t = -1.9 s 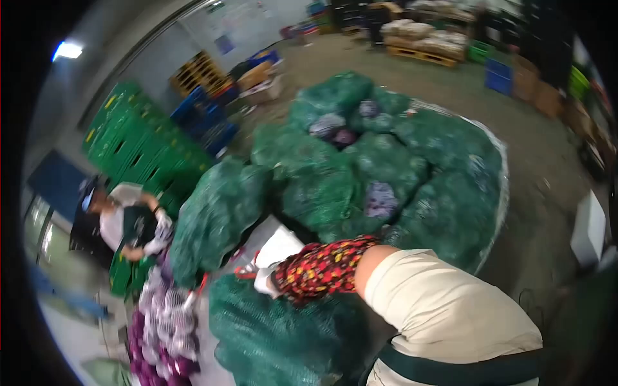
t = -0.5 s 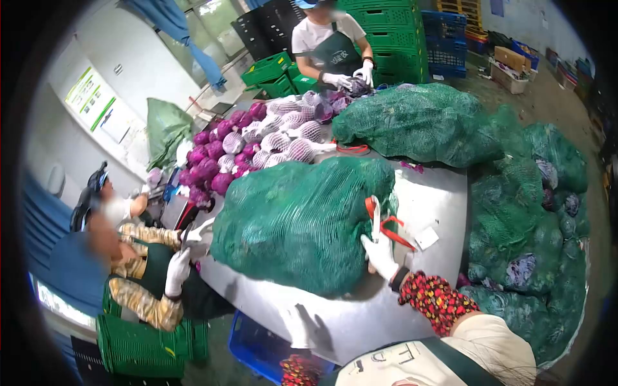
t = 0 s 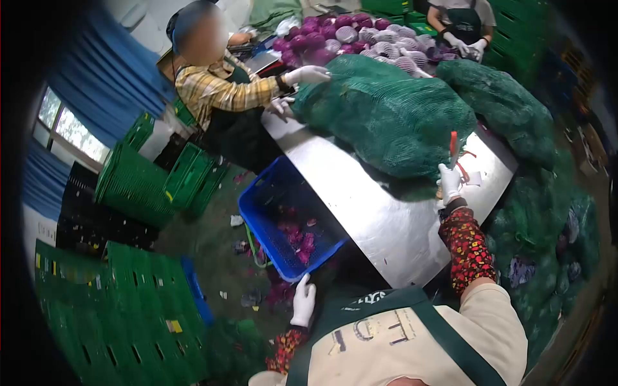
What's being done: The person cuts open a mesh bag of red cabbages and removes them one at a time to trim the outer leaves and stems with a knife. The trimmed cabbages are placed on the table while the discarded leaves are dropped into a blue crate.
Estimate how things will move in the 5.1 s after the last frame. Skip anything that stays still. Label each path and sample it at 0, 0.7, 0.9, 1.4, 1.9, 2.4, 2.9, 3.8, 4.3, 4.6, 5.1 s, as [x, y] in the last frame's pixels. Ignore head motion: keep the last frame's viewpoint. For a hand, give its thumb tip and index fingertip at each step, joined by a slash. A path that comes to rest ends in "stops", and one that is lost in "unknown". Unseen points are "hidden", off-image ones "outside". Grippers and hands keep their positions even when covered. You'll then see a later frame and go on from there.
knife with curved blade: [454, 157] [455, 140] [422, 107] [367, 69] [394, 75] [397, 81] [416, 82] [434, 111] [466, 188] [477, 232] [434, 200]
green mesh bag of cabbages: [386, 116] [386, 116] [386, 116] [377, 115] [378, 118] [379, 119] [379, 119] [382, 117] [375, 126] [377, 131] [373, 137]
left hand: [314, 287]/[308, 275] [339, 163]/[340, 145] [360, 104]/[356, 83] [372, 99]/[363, 80] [374, 108]/[362, 87] [374, 111]/[363, 88] [367, 101]/[363, 79] [430, 128]/[422, 124] [425, 176]/[424, 173] [393, 213]/[395, 210] [359, 208]/[367, 204]
right hand: [439, 163]/[441, 170] [446, 146]/[453, 145] [421, 123]/[426, 120] [381, 72]/[384, 72] [411, 72]/[414, 73] [414, 83]/[415, 84] [435, 90]/[436, 90] [447, 119]/[448, 122] [455, 178]/[455, 177] [486, 247]/[487, 249] [439, 210]/[440, 212]

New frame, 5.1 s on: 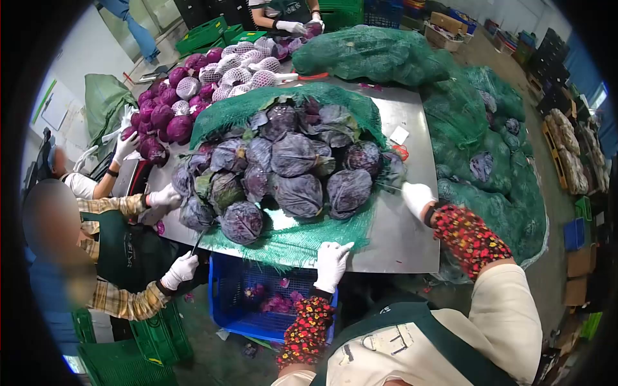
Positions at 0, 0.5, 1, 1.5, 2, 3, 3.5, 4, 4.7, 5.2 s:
knife with curved blade: [395, 188] [414, 203] [272, 278] [284, 325] [309, 306] [347, 209] [351, 249] [368, 240] [386, 229] [357, 240]
green mesh bag of cabbages: [285, 174] [287, 168] [288, 168] [314, 162] [287, 167] stops
red cabbage: [294, 154] [294, 154] [294, 154] [294, 154] [294, 154] [326, 221] [327, 254] [336, 241] [315, 252] [340, 252]
left hand: [346, 253]/[350, 244] [324, 228]/[315, 221] [278, 282]/[278, 275] [297, 311]/[295, 297] [307, 243]/[306, 229] [338, 237]/[304, 210] [342, 270]/[308, 240] [344, 251]/[316, 223] [327, 272]/[294, 241] [352, 267]/[326, 238]
right hand: [407, 193]/[408, 193] [411, 214]/[408, 215] [301, 274]/[300, 269] [297, 321]/[295, 313] [302, 323]/[300, 314] [346, 238]/[339, 198] [359, 256]/[356, 243] [365, 248]/[363, 244] [386, 238]/[389, 239] [363, 254]/[361, 235]

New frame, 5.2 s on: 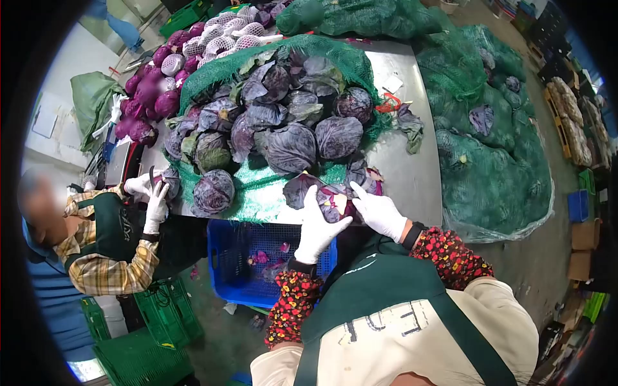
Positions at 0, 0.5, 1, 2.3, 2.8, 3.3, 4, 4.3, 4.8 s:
knife with curved blade: [350, 190] hidden hidden [389, 173] [294, 243] [350, 180] [355, 167] [365, 190] [350, 196]
red cabbage: [332, 204] [337, 195] [328, 207] [276, 236] [237, 253] [329, 204] [348, 195] [324, 215] [336, 217]
bunch of purple cabbage leaves: [364, 179] [364, 179] [361, 197] [376, 187] [283, 242] hidden hidden hidden hidden
magenta cabbage leaf: hidden hidden hidden hidden hidden hidden hidden [354, 203] [308, 201]
left hand: [346, 219]/[316, 188] [357, 204]/[324, 181] [338, 220]/[318, 192] [249, 243]/[268, 227] [208, 271]/[226, 240] [342, 220]/[305, 184] [361, 209]/[328, 185] [338, 231]/[304, 203] [351, 224]/[318, 200]
right hand: [357, 205]/[354, 184] [354, 194]/[348, 182] [370, 181]/[368, 179] [393, 181]/[393, 168] [303, 253]/[292, 240] [351, 201]/[346, 194] [366, 183]/[364, 184] [366, 200]/[369, 193] [335, 197]/[334, 179]

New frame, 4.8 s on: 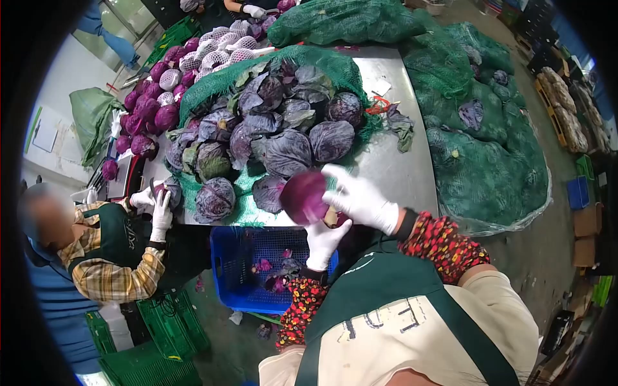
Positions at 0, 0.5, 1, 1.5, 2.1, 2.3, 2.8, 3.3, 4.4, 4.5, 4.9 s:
knife with curved blade: [345, 193] [330, 200] [342, 193] [354, 185] [327, 201] [329, 205] [366, 158] [371, 179] [280, 224] [263, 200] [300, 332]
red cabbage: [333, 214] [338, 204] [346, 204] [340, 206] [343, 202] [342, 201] [349, 204] [309, 224] [248, 234] stops
magenta cabbage leaf: hidden hidden hidden hidden hidden hidden [357, 186] [348, 203] hidden hidden hidden
left hand: [348, 220]/[315, 199] [353, 218]/[324, 192] [355, 219]/[331, 187] [352, 224]/[319, 194] [348, 221]/[338, 208] [349, 226]/[326, 187] [362, 218]/[326, 183] [312, 237]/[293, 216] [244, 256]/[231, 224] [243, 255]/[238, 225] [226, 246]/[248, 221]
right hand: [329, 191]/[328, 175] [349, 209]/[347, 190] [361, 187]/[362, 181] [348, 199]/[352, 171] [353, 206]/[354, 194] [354, 201]/[357, 198] [369, 174]/[373, 174] [372, 199]/[376, 201] [267, 241]/[270, 224] [269, 235]/[271, 223] [310, 308]/[305, 311]

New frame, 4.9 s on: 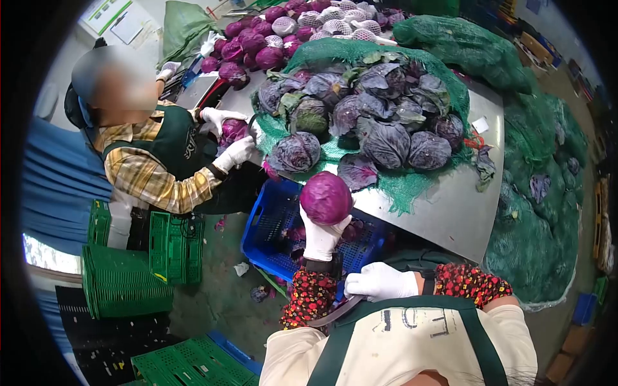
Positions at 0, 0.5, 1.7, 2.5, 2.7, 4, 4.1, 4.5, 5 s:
knife with curved blade: [336, 312] [388, 198] [442, 180] [438, 187] [437, 189] hidden hidden hidden hidden
red cabbage: [325, 199] [331, 198] [271, 68] stops
red cabbage: [429, 151] [429, 151] [429, 151] [428, 188] [417, 204] [412, 212] stops
left hand: [299, 200]/[329, 187] [311, 203]/[347, 191] [344, 82]/[336, 70] [423, 218]/[427, 201] [412, 230]/[395, 203] [413, 241]/[394, 208] stops
right hand: [357, 293]/[352, 294] [373, 224]/[376, 196] [437, 187]/[431, 184] [446, 175]/[444, 173] [428, 206]/[436, 191] [419, 224]/[431, 208] stops

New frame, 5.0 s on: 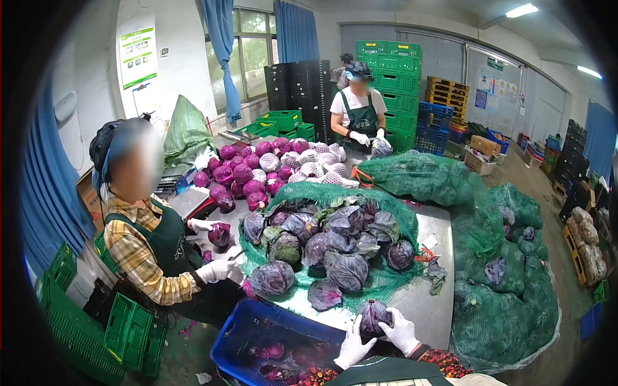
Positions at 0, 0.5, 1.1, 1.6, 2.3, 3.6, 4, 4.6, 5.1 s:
knife with curved blade: hidden hidden [399, 313] [385, 312] hidden [379, 302] [398, 298] [394, 307] [378, 309]
left hand: [376, 340]/[357, 316] [377, 340]/[357, 316] [382, 333]/[362, 306] [385, 326]/[367, 300] [388, 317]/[375, 296] [383, 321]/[369, 296] [388, 323]/[374, 300] [380, 342]/[367, 310] [383, 335]/[370, 305]
right hand: [380, 325]/[389, 311] [379, 325]/[389, 311] [398, 323]/[402, 318] [396, 325]/[396, 318] [394, 314]/[395, 313] [388, 314]/[390, 305] [401, 307]/[400, 310] [391, 313]/[391, 306] [387, 320]/[388, 304]

